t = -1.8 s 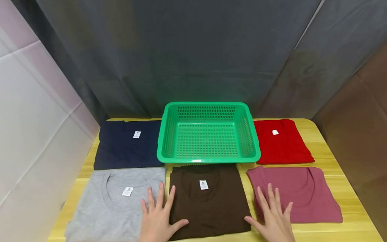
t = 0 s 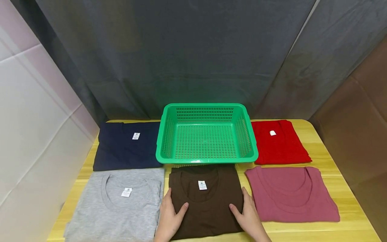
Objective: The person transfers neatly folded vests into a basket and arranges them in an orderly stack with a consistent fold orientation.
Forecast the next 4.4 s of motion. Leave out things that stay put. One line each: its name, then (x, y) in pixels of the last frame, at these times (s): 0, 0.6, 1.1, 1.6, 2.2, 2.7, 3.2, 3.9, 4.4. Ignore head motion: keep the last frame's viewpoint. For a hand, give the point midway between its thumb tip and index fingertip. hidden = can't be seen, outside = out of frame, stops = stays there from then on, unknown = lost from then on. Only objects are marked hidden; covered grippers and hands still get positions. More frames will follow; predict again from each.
folded brown vest: (207, 201) (207, 201) (207, 203) (208, 207) (209, 211) (209, 211) (209, 212) (210, 212) (211, 210)

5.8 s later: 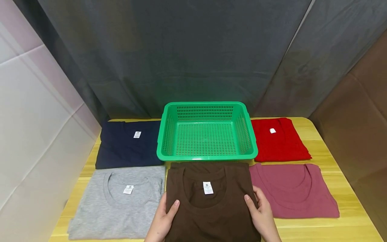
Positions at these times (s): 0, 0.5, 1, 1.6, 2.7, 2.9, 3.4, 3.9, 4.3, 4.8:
folded brown vest: (212, 203) (212, 202) (212, 200) (213, 198) (212, 182) (211, 180) (211, 175) (210, 171) (209, 164) (209, 157)
left hand: (169, 191) (170, 191) (170, 190) (170, 187) (170, 170) (170, 169) (171, 164) (171, 160) (170, 153) (170, 146)
right hand: (236, 190) (237, 189) (237, 187) (238, 185) (236, 172) (236, 169) (234, 164) (232, 159) (231, 153) (230, 146)

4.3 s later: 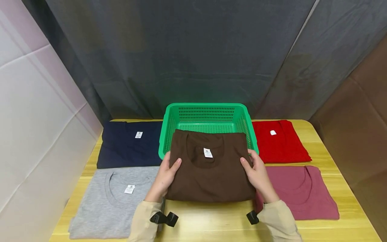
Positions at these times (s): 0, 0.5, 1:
folded brown vest: (210, 165) (210, 158) (209, 152)
left hand: (172, 153) (172, 146) (171, 140)
right hand: (232, 154) (232, 147) (231, 141)

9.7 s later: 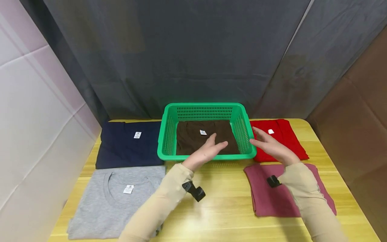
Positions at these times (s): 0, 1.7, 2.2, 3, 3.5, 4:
left hand: (212, 138) (247, 178) (249, 181) (250, 183) (251, 185) (250, 187)

